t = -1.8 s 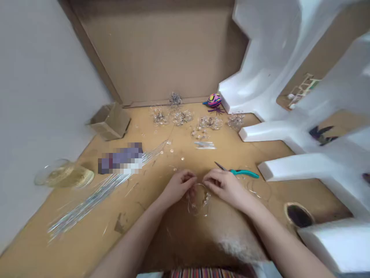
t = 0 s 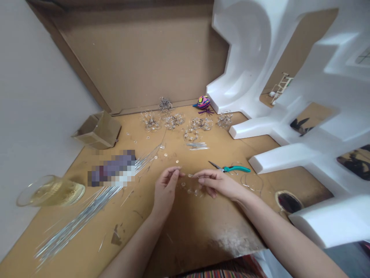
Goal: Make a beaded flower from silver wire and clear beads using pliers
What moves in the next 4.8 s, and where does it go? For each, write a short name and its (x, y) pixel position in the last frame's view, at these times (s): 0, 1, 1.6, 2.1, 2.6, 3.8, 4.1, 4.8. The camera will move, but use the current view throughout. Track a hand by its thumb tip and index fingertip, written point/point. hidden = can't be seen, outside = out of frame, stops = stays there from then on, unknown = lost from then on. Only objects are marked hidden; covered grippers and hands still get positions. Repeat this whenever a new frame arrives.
silver wire loop with clear beads: (191, 185) (193, 188) (192, 189) (192, 189) (192, 188) (191, 205) stops
teal-handled needle-nose pliers: (227, 169) (227, 169) (227, 169) (227, 169) (227, 169) (225, 174) (225, 174) (228, 189)
left hand: (178, 172)/(180, 170) (189, 178)/(191, 182) (183, 172)/(185, 176) (181, 171)/(184, 175) (181, 171)/(184, 173) (177, 173)/(179, 180) (182, 175)/(187, 180) (187, 177)/(192, 181)
right hand: (199, 181)/(192, 179) (200, 181)/(196, 181) (197, 185)/(194, 185) (199, 183)/(193, 184) (198, 184)/(192, 186) (239, 193)/(230, 169) (236, 183)/(231, 171) (248, 202)/(229, 196)

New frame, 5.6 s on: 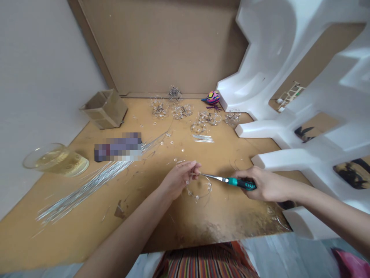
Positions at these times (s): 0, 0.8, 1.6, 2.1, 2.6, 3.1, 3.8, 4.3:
silver wire loop with clear beads: (199, 188) (203, 169) (202, 172) (204, 173) (205, 174) (208, 175) (206, 174) (204, 174)
teal-handled needle-nose pliers: (231, 181) (240, 176) (237, 177) (230, 174) (229, 173) (231, 172) (231, 174) (229, 177)
left hand: (196, 162)/(200, 166) (196, 160)/(202, 161) (197, 162)/(202, 166) (200, 167)/(204, 168) (202, 164)/(204, 167) (203, 166)/(204, 167) (202, 166)/(204, 167) (203, 169)/(204, 165)
right hand: (250, 192)/(238, 189) (256, 191)/(248, 189) (252, 190)/(239, 176) (242, 186)/(235, 171) (243, 179)/(235, 167) (251, 177)/(237, 166) (245, 184)/(239, 171) (249, 186)/(237, 173)

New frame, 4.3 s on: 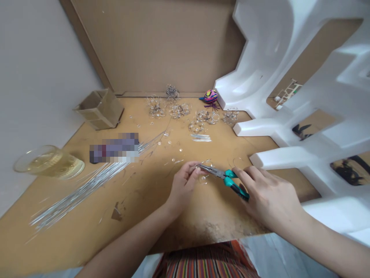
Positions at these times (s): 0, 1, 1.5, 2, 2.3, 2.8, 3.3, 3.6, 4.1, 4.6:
silver wire loop with clear beads: (202, 175) (199, 173) (198, 173) (200, 166) (204, 172) (205, 172) (202, 173) (203, 175) (200, 176) (199, 175)
teal-handled needle-nose pliers: (228, 177) (231, 176) (232, 176) (248, 175) (233, 175) (218, 170) (226, 172) stops
left hand: (201, 169)/(202, 165) (199, 170)/(204, 170) (199, 172)/(203, 170) (191, 160)/(195, 161) (192, 163)/(197, 165) (194, 163)/(199, 164) (197, 164)/(201, 164) (200, 167)/(199, 167) (193, 160)/(194, 164) (189, 161)/(192, 157)
right hand: (248, 185)/(236, 173) (244, 186)/(239, 171) (254, 183)/(238, 170) (254, 189)/(246, 171) (237, 184)/(237, 171) (219, 178)/(220, 164) (208, 164)/(203, 162) (206, 165)/(203, 167) (211, 164)/(202, 165) (209, 181)/(199, 158)

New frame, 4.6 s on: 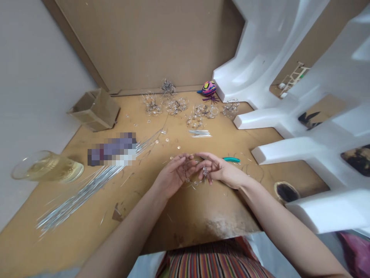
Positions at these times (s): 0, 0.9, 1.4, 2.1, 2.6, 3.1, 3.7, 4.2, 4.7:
silver wire loop with clear beads: (197, 174) (194, 165) (199, 172) (197, 174) (197, 176) (202, 190) stops
left hand: (186, 159)/(188, 155) (183, 155)/(185, 155) (191, 160)/(195, 165) (190, 160)/(192, 165) (194, 167)/(189, 167) (202, 175)/(198, 172) (198, 175)/(198, 169) stops
right hand: (207, 179)/(196, 155) (205, 163)/(202, 163) (205, 164)/(203, 166) (205, 163)/(204, 167) (202, 167)/(202, 171) (201, 137)/(203, 131) (204, 134)/(203, 132) (198, 137)/(198, 131) unknown

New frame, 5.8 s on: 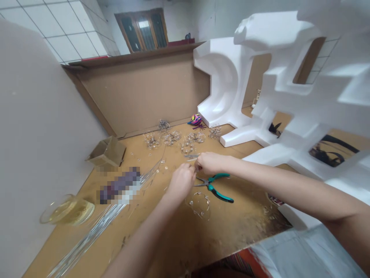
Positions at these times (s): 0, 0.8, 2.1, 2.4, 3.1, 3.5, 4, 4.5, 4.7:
teal-handled needle-nose pliers: (211, 184) (211, 184) (211, 184) (210, 183) (216, 173) (214, 174) (215, 176) (219, 176) (219, 174)
short silver wire piece: (193, 162) (196, 176) (195, 179) (191, 181) (192, 184) (191, 186) (192, 187) (196, 187) (195, 186)
left hand: (195, 173)/(196, 175) (195, 177)/(193, 180) (193, 179)/(191, 182) (194, 179)/(192, 183) (190, 181)/(187, 187) (190, 182)/(186, 188) (191, 184)/(184, 191) (196, 183)/(195, 185) (194, 182)/(193, 184)
right hand: (204, 170)/(202, 174) (201, 180)/(200, 180) (199, 184)/(200, 183) (220, 198)/(211, 177) (222, 168)/(219, 165) (220, 168)/(217, 165) (221, 169)/(217, 167) (235, 179)/(232, 178) (236, 176)/(231, 175)

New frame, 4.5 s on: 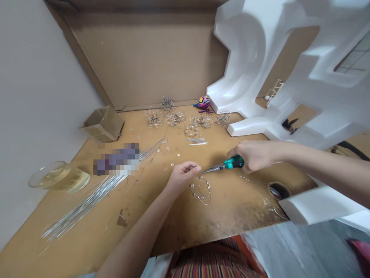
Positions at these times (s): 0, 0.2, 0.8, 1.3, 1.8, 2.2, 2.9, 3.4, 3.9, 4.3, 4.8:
teal-handled needle-nose pliers: (227, 164) (227, 163) (229, 158) (221, 165) (221, 164) (221, 164) (223, 170) (225, 165) (220, 166) (222, 164) (222, 164)
short silver wire piece: (201, 172) (200, 171) (193, 167) (195, 173) (195, 173) (194, 173) (199, 173) (190, 162) (200, 168) (203, 169) (206, 164)
left hand: (202, 168)/(199, 170) (200, 167)/(197, 169) (196, 166)/(191, 169) (195, 166)/(192, 169) (195, 166)/(192, 169) (195, 166)/(191, 170) (200, 170)/(197, 174) (193, 161)/(188, 166) (200, 168)/(198, 171) (202, 172)/(202, 175) (202, 173)/(200, 177)
right hand: (244, 169)/(240, 168) (245, 167)/(240, 165) (238, 160)/(231, 152) (231, 158)/(223, 155) (230, 158)/(222, 155) (229, 158)/(222, 155) (237, 169)/(230, 167) (229, 175)/(223, 163) (219, 169)/(216, 160) (203, 168)/(203, 174) (210, 162)/(210, 165)

